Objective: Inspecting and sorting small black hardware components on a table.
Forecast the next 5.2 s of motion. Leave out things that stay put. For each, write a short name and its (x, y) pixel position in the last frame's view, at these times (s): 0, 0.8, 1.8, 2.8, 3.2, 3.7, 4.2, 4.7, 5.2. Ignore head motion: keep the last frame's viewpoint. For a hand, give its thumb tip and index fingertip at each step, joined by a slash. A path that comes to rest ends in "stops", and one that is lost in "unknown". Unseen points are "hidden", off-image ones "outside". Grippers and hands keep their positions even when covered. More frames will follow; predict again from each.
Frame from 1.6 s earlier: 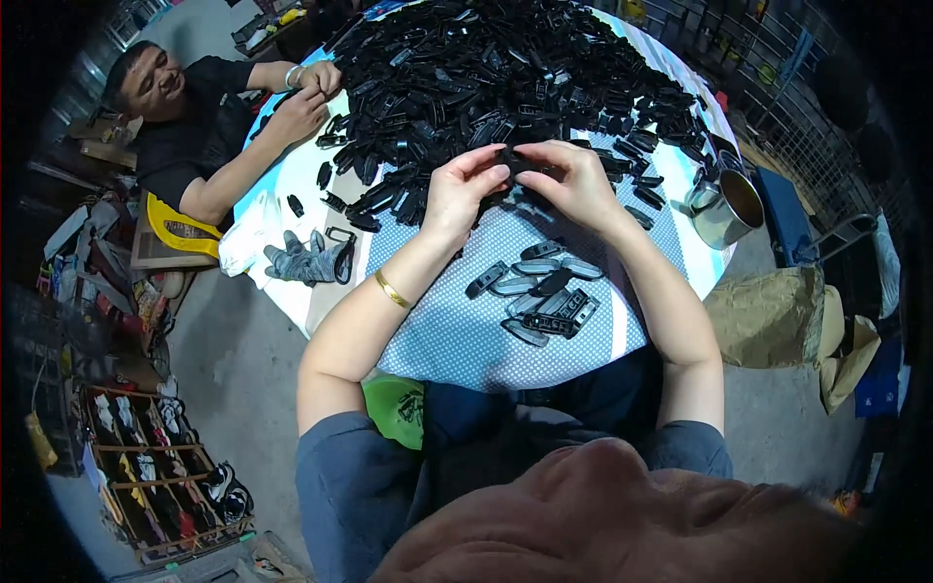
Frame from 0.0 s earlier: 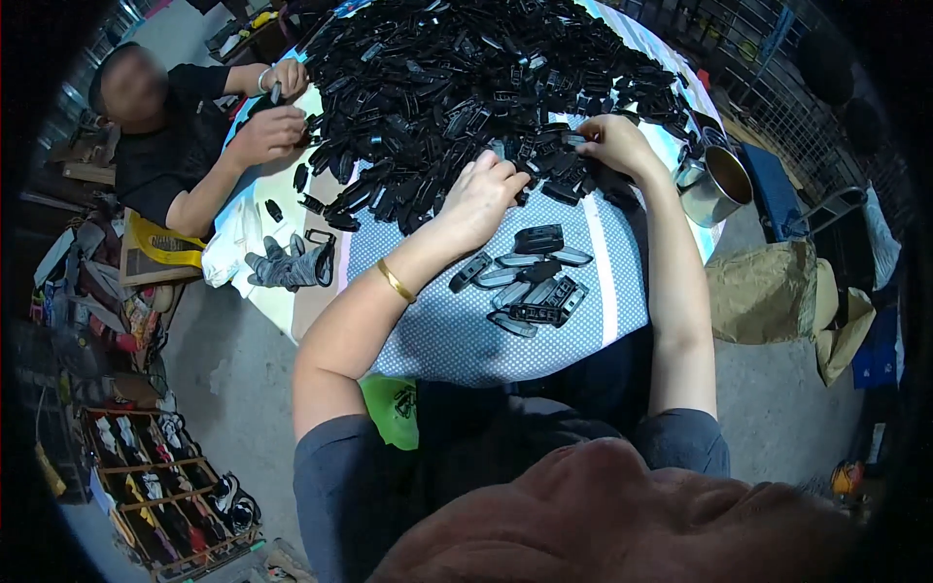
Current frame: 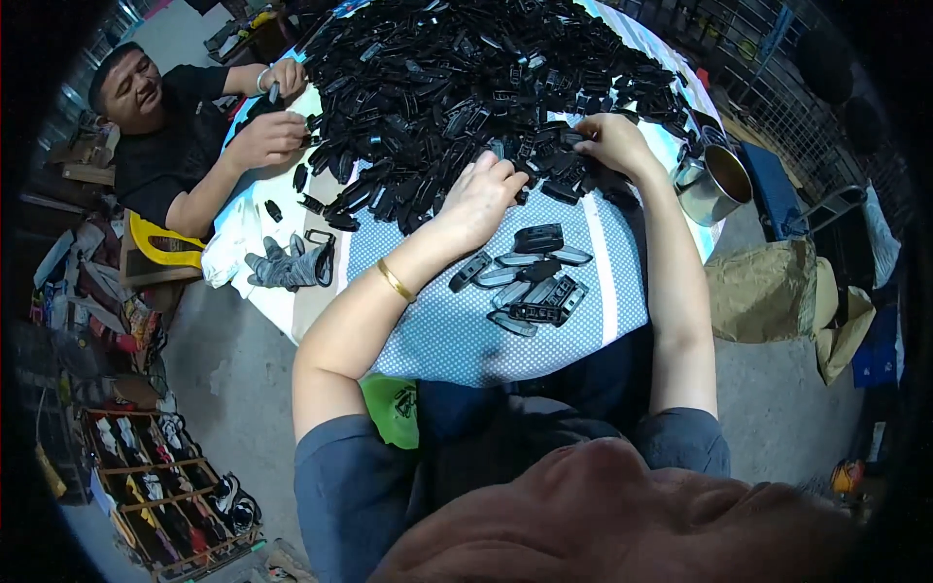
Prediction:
black plastic clip: (497, 152) (481, 152) (488, 156) (524, 193) (537, 208) stops
left hand: (511, 202)/(520, 180) (489, 157)/(491, 147) (480, 160)/(474, 135) (507, 190)/(514, 168) (499, 193)/(511, 174) (498, 188)/(508, 174) (470, 142)/(484, 129) (478, 159)/(484, 136) (479, 153)/(490, 136)
right hand: (578, 147)/(578, 130) (532, 112)/(527, 96) (500, 152)/(492, 149) (546, 145)/(543, 134) (584, 139)/(585, 127) (537, 120)/(542, 114) (506, 156)/(500, 128) (504, 160)/(500, 137) (485, 180)/(491, 165)

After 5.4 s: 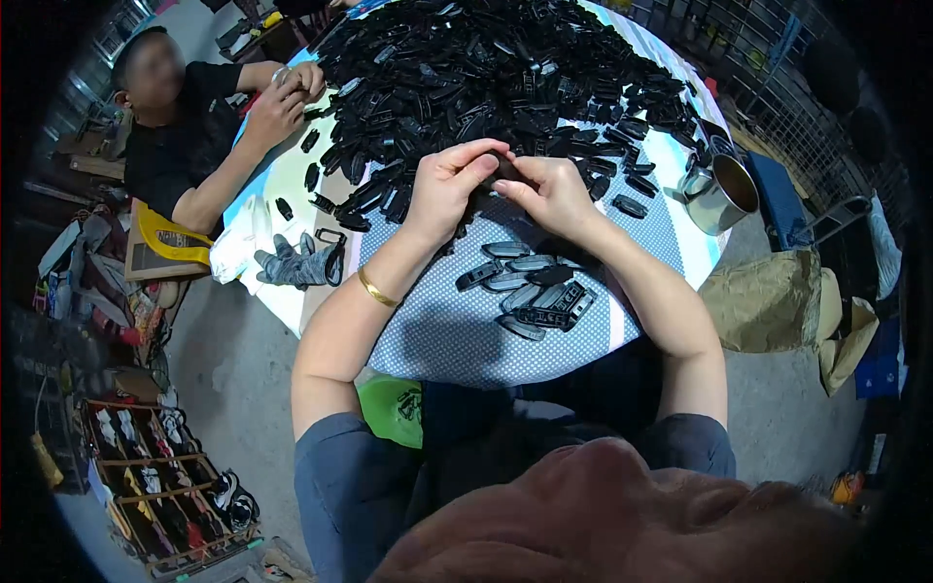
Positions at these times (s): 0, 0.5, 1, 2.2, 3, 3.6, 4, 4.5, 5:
black plastic clip: (503, 168) (560, 244) (561, 245) (561, 245) (561, 245) (561, 245) hidden hidden hidden
black plastic clip: hidden hidden (472, 145) (498, 159) (504, 245) stops
black plastic clip: hidden hidden hidden hidden hidden (488, 150) (501, 153) (500, 162) (490, 177)
left hand: (490, 159)/(503, 148) (548, 254)/(559, 222) (478, 162)/(474, 130) (482, 147)/(496, 136) (497, 179)/(483, 166) (496, 167)/(489, 132) (494, 162)/(492, 141) (490, 153)/(495, 137) (489, 168)/(501, 155)
right hand: (494, 190)/(504, 177) (560, 103)/(550, 94) (552, 106)/(548, 96) (494, 179)/(498, 175) (519, 154)/(502, 132) (536, 131)/(531, 114) (514, 161)/(511, 136) (501, 174)/(505, 147) (496, 206)/(497, 188)

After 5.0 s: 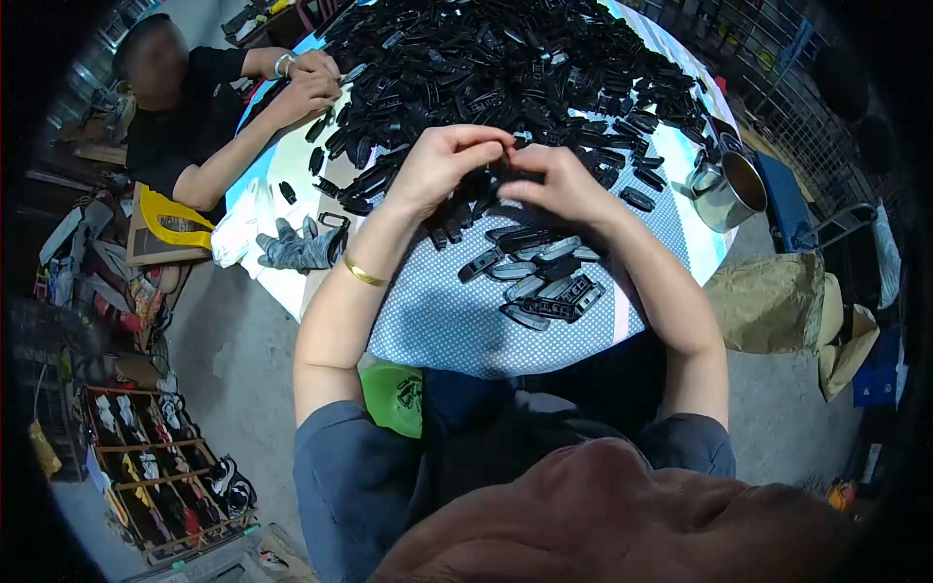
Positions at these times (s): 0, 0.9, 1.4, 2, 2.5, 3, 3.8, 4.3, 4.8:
black plastic clip: (500, 163) (479, 302) stops
black plastic clip: hidden (548, 133) (508, 150) (506, 158) (525, 259) (513, 277) stops
black plastic clip: hidden hidden hidden hidden hidden (470, 219) (500, 154) stops
left hand: (498, 154)/(511, 143) (499, 177)/(496, 169) (501, 159)/(505, 137) (496, 147)/(505, 131) (535, 259)/(548, 224) (460, 229)/(468, 211) (490, 145)/(502, 136) stops
right hand: (504, 194)/(506, 175) (546, 131)/(536, 116) (515, 160)/(514, 133) (503, 181)/(504, 163) (510, 172)/(506, 153) (520, 161)/(523, 153) (518, 157)/(515, 131) (511, 166)/(508, 141) (499, 172)/(509, 161)

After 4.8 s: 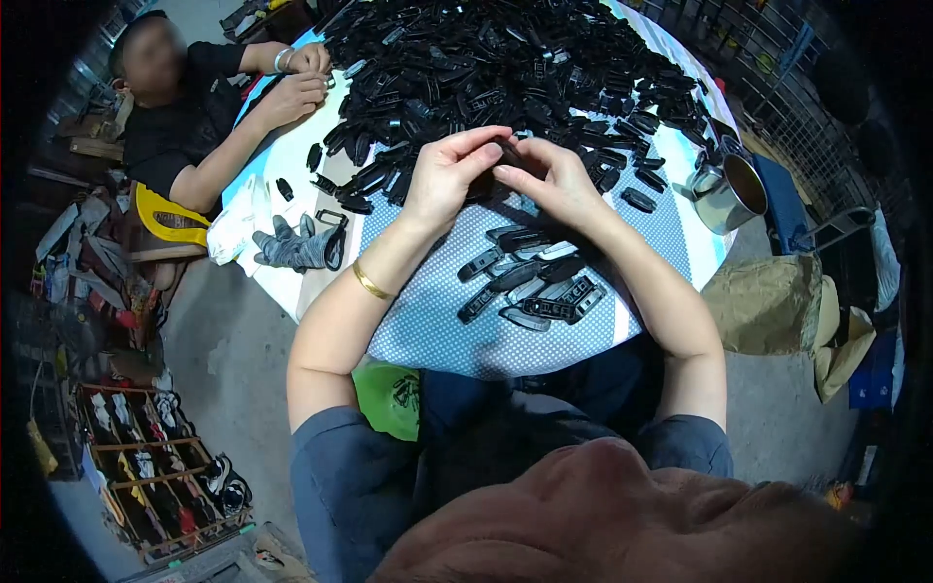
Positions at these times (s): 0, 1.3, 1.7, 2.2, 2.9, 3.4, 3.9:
black plastic clip: (504, 154) (531, 257) stops
black plastic clip: hidden (554, 186) (543, 167) (548, 164) (528, 143) (523, 148) (513, 154)
left hand: (493, 147)/(504, 131) (545, 198)/(545, 179) (528, 177)/(533, 165) (535, 195)/(552, 177) (524, 157)/(521, 136) (515, 149)/(519, 135) (500, 140)/(514, 129)
right hand: (498, 171)/(508, 160) (651, 163)/(647, 157) (564, 134)/(557, 127) (559, 131)/(555, 127) (535, 140)/(529, 130) (524, 154)/(531, 143) (508, 177)/(516, 163)

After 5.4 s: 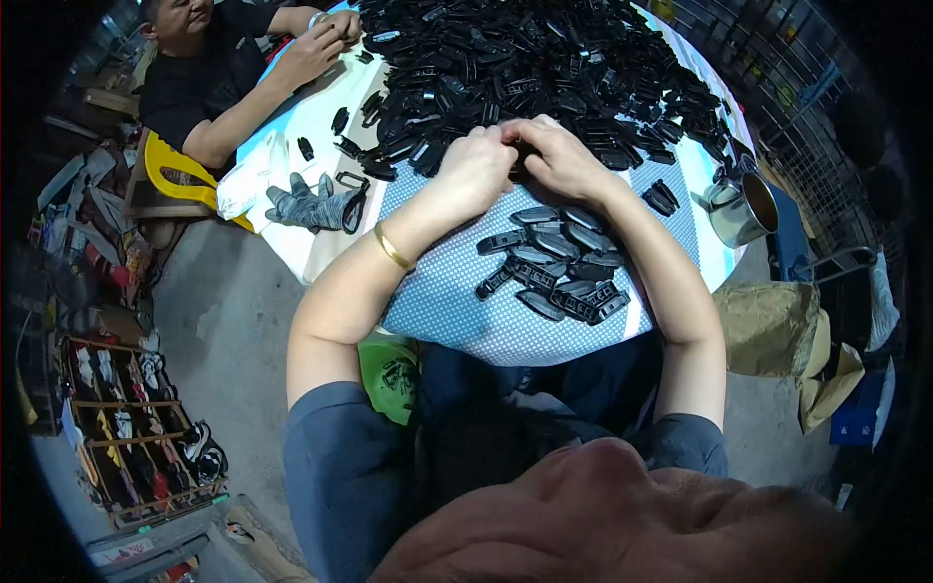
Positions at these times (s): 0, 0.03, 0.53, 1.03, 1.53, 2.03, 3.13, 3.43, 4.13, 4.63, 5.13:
black plastic clip: hidden hidden (478, 142) (529, 141) (532, 129) (535, 138) (587, 217) stops
black plastic clip: hidden hidden hidden hidden hidden hidden hidden hidden (533, 165) (534, 137) (537, 138)
left hand: (502, 186)/(499, 163) (503, 184)/(498, 163) (474, 153)/(467, 139) (522, 161)/(523, 146) (518, 136)/(522, 116) (524, 128)/(536, 114) (512, 168)/(529, 148) (522, 175)/(533, 157) (512, 180)/(534, 160) (529, 143)/(535, 129) (529, 146)/(535, 126)
right hand: (522, 160)/(502, 140) (523, 158)/(503, 137) (500, 179)/(492, 164) (555, 116)/(543, 105) (540, 145)/(539, 120) (519, 158)/(525, 145) (570, 65)/(564, 44) (552, 57)/(544, 44) (570, 148)/(575, 134) (557, 150)/(557, 118) (548, 160)/(550, 129)

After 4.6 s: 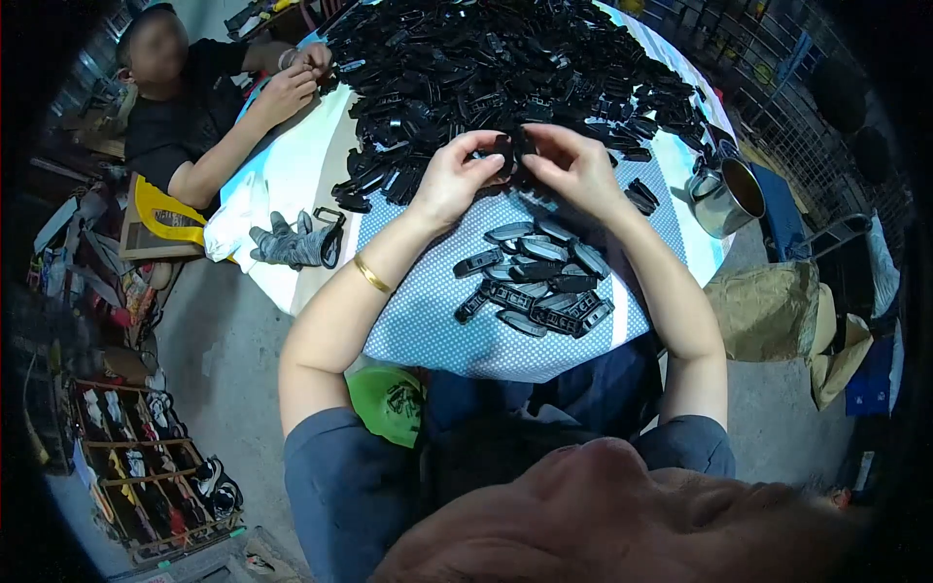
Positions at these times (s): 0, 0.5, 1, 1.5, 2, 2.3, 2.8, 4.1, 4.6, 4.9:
black plastic clip: (504, 152) (507, 153) (512, 160) (511, 195) (509, 232) (509, 232) (509, 232) (509, 232) (509, 232) hidden
black plastic clip: hidden hidden hidden hidden (508, 172) (493, 157) (508, 148) (516, 166) (507, 172) (562, 229)
left hand: (498, 159)/(504, 143) (499, 161)/(503, 140) (497, 151)/(509, 139) (528, 217)/(537, 202) (498, 191)/(504, 170) (504, 166)/(494, 148) (495, 158)/(501, 138) (505, 151)/(508, 139) (519, 179)/(527, 150) (529, 207)/(533, 163)
right hand: (527, 162)/(525, 129) (519, 174)/(518, 142) (504, 184)/(511, 165) (584, 116)/(575, 114) (551, 143)/(551, 111) (526, 154)/(519, 131) (518, 167)/(519, 143) (510, 183)/(513, 155) (512, 203)/(505, 180) (532, 158)/(519, 136)

